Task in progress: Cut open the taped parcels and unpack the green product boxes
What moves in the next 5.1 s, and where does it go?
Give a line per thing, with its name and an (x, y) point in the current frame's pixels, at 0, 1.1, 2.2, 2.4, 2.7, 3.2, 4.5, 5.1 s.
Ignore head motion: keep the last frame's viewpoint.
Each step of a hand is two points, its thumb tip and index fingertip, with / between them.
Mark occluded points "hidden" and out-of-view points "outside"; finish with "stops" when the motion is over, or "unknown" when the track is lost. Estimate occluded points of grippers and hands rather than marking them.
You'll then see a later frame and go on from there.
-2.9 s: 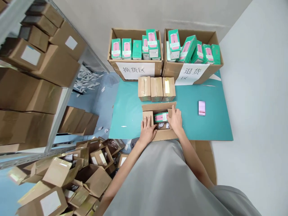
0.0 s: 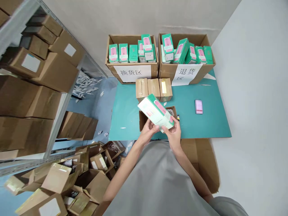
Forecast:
green and pink product box: (156, 112) (149, 115) (155, 113) (157, 113) (153, 114) (155, 111) (160, 110) (160, 108)
left hand: (158, 125)/(157, 115) (150, 127)/(149, 116) (155, 131)/(149, 120) (150, 129)/(146, 123) (150, 131)/(145, 127) (155, 131)/(146, 128) (156, 123)/(152, 122) (161, 125)/(151, 122)
right hand: (163, 125)/(171, 115) (159, 124)/(158, 114) (156, 126)/(162, 112) (159, 125)/(162, 112) (156, 126)/(158, 113) unknown

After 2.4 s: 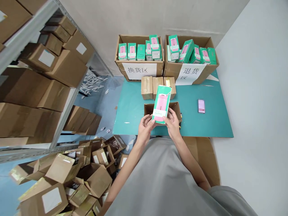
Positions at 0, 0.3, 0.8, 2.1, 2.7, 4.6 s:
left hand: (154, 120)/(150, 116) (154, 121)/(149, 119) (159, 122)/(151, 119) (161, 115)/(156, 115) (165, 117)/(156, 114) (167, 118)/(155, 107)

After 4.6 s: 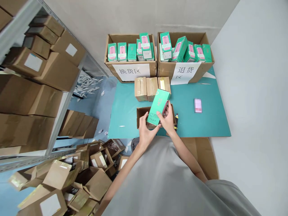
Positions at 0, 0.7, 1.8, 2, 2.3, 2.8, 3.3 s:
green and pink product box: (159, 107) (157, 110) (142, 122) (147, 120) (163, 104) (156, 104) (155, 109)
right hand: (157, 111)/(167, 99) (158, 112)/(166, 101) (137, 138)/(138, 136) (144, 134)/(148, 130) (173, 105)/(179, 94) (166, 106)/(163, 107) (162, 111)/(152, 119)

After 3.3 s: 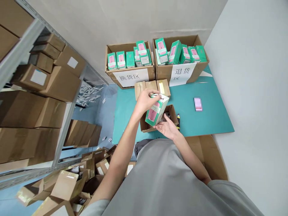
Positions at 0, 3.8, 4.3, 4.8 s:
large brown cardboard parcel: (158, 121) hidden outside outside
green and pink product box: (157, 110) (142, 51) stops

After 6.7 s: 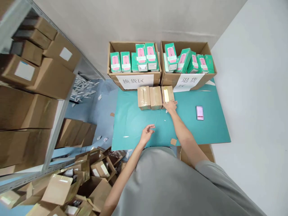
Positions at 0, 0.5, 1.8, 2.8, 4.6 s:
small taped parcel with white labels: (168, 96) (171, 114) (152, 126) (149, 127) (149, 130)
left hand: (153, 131)/(154, 126) (146, 132)/(147, 128) (142, 134)/(142, 128) (140, 138)/(139, 135) unknown
right hand: (163, 105)/(172, 101) (166, 124)/(174, 121) (159, 135)/(159, 133) (159, 135)/(159, 133) (160, 132)/(160, 134)

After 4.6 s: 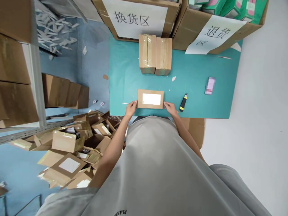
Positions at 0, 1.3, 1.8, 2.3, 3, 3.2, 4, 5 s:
small taped parcel with white labels: (150, 99) (151, 103) (152, 100) (152, 100) (152, 98) (150, 97) (165, 100) (146, 99)
right hand: (162, 102)/(161, 104) (166, 104)/(165, 103) (163, 103)/(163, 103) (164, 105)/(163, 105) (165, 98)/(164, 100) (161, 97)/(161, 100) (174, 98)/(174, 102) (158, 98)/(157, 101)

